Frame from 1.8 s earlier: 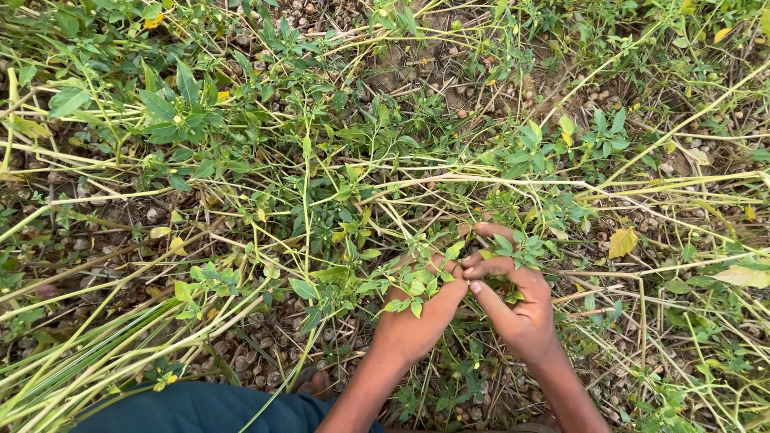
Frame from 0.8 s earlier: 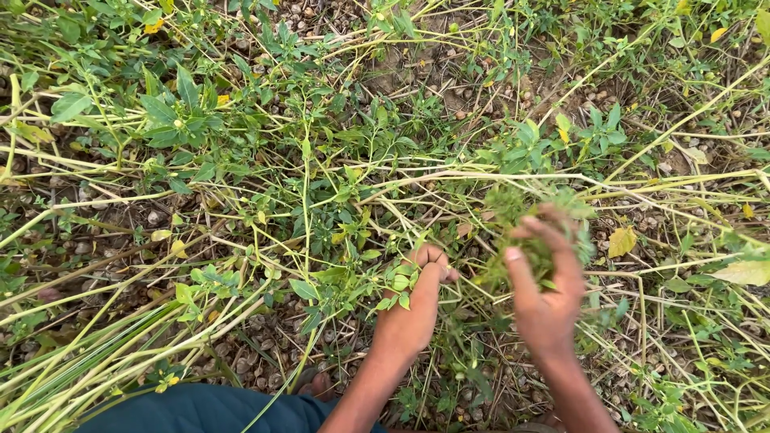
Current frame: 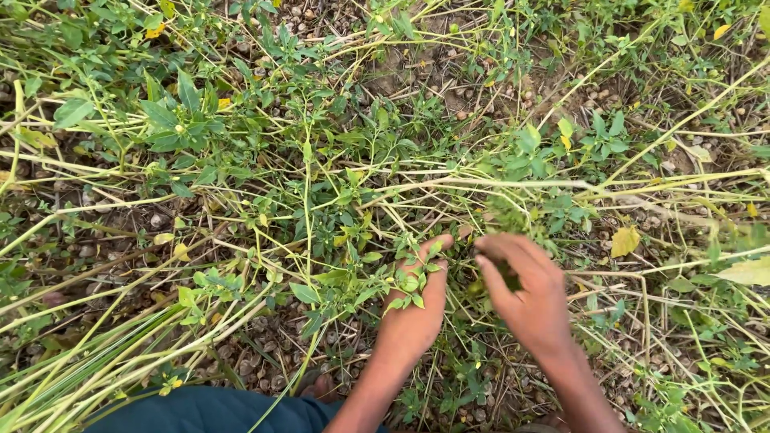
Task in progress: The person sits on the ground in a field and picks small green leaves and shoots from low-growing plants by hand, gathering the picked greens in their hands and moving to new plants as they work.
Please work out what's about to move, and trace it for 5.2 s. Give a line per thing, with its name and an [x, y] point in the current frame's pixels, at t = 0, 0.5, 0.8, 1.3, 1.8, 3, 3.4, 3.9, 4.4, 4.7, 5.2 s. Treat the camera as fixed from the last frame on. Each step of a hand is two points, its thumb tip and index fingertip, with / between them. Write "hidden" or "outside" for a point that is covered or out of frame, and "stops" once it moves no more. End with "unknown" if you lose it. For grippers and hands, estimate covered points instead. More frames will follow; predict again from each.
green leafy sprig: [410, 279] [402, 283] [402, 282] [406, 278] [399, 274] [407, 256] [416, 263] [405, 245] [461, 259] [470, 276] [464, 285]
left hand: [439, 268]/[445, 244] [437, 270]/[446, 247] [438, 270]/[448, 247] [440, 267]/[447, 243] [441, 258]/[452, 237] [437, 257]/[412, 222] [440, 276]/[431, 230] [424, 262]/[415, 219] [403, 227]/[333, 193] [455, 259]/[455, 239] [458, 268]/[462, 241]
right hand: [481, 262]/[482, 240] [467, 249]/[467, 226] [465, 245]/[469, 230] [482, 248]/[476, 241] [473, 266]/[476, 259] [498, 241]/[494, 231] [433, 294]/[437, 271] [456, 263]/[457, 252] [481, 255]/[473, 236] [474, 255]/[489, 232] [482, 257]/[496, 230]

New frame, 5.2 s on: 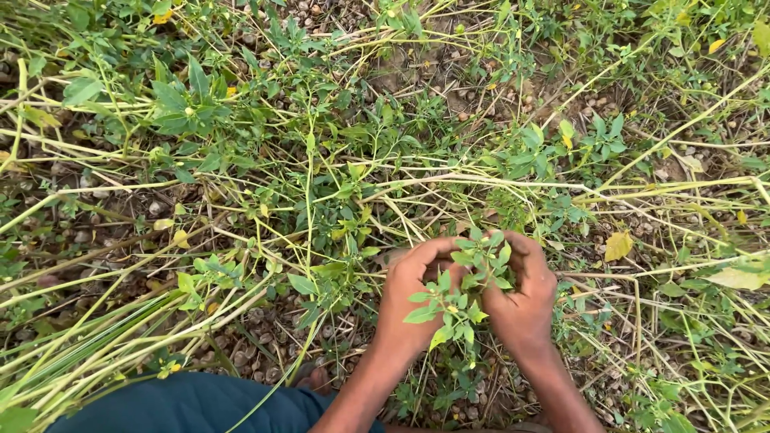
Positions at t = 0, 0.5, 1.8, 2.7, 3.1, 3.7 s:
right hand: [484, 262]/[498, 235] [471, 270]/[469, 247] [476, 265]/[473, 249] [472, 263]/[473, 246] [472, 263]/[472, 245] [473, 265]/[480, 247]

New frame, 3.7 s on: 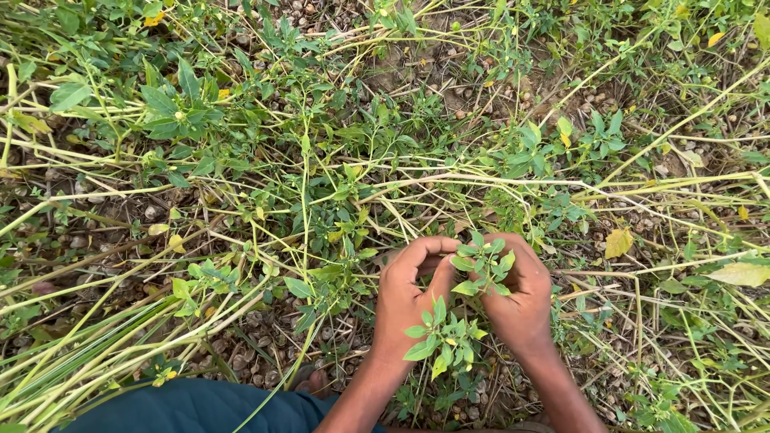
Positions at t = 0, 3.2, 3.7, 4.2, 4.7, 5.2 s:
green leafy sprig: [463, 303] hidden hidden [410, 293] [457, 307] [470, 301]

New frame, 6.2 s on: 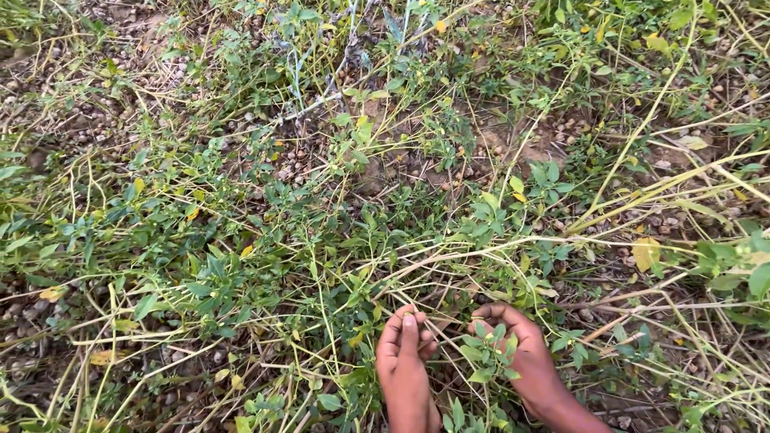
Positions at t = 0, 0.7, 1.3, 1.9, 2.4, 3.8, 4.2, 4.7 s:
green leafy sprig: [488, 355] [490, 357] [492, 357] [495, 357] [495, 357] [485, 356] [484, 358] [477, 374]
left hand: [409, 319]/[414, 309] [399, 317]/[404, 303] [397, 316]/[402, 303] [397, 315]/[406, 304] [397, 317]/[404, 306] [399, 319]/[389, 298] [400, 319]/[398, 293] [405, 319]/[400, 298]
right hand: [481, 324]/[474, 318] [480, 325]/[474, 318] [478, 325]/[474, 319] [479, 326]/[474, 319] [480, 324]/[475, 317] [483, 323]/[470, 306] [483, 336]/[469, 304] [464, 346]/[452, 329]

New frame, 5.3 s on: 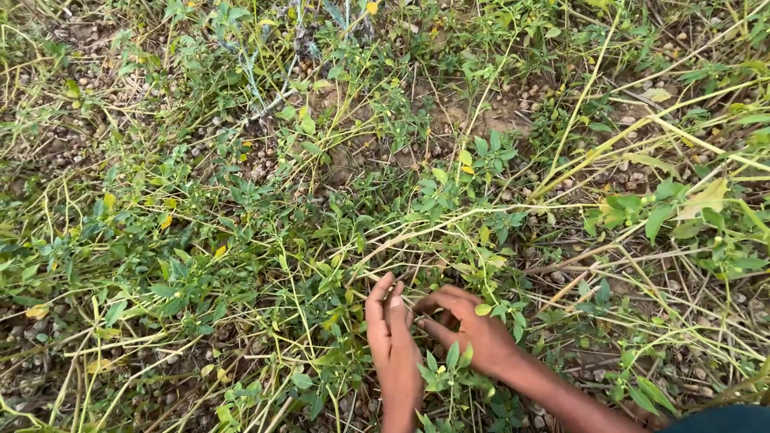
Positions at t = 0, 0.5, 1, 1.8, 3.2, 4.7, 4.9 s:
green leafy sprig: [450, 373] [450, 373] [455, 370] [463, 365] [478, 390] stops
left hand: [392, 300]/[388, 277] [385, 301]/[377, 281] [372, 290]/[362, 275] [446, 307]/[455, 313] [480, 331]/[471, 317] [484, 334]/[475, 310] [488, 339]/[477, 319]
right hand: [424, 327]/[420, 304] [431, 325]/[437, 307] [426, 392]/[434, 359] [495, 314]/[511, 305] [503, 323]/[505, 300] [495, 322]/[492, 296] [503, 315]/[498, 301]

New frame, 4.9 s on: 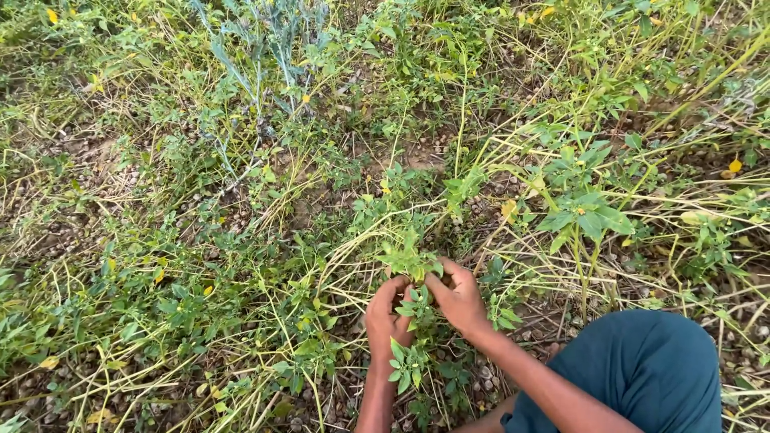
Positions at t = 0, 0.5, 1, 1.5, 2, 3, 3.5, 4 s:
left hand: [412, 289]/[406, 281] [415, 289]/[405, 285] [412, 287]/[410, 304] [410, 289]/[402, 306] [409, 291]/[404, 306] [417, 292]/[406, 305] [417, 291]/[408, 304] [394, 281]/[396, 284]
right hand: [425, 276]/[422, 269] [417, 279]/[417, 272] [435, 264]/[429, 268] [421, 276]/[417, 265] [431, 269]/[426, 265] [431, 281]/[425, 275] stops

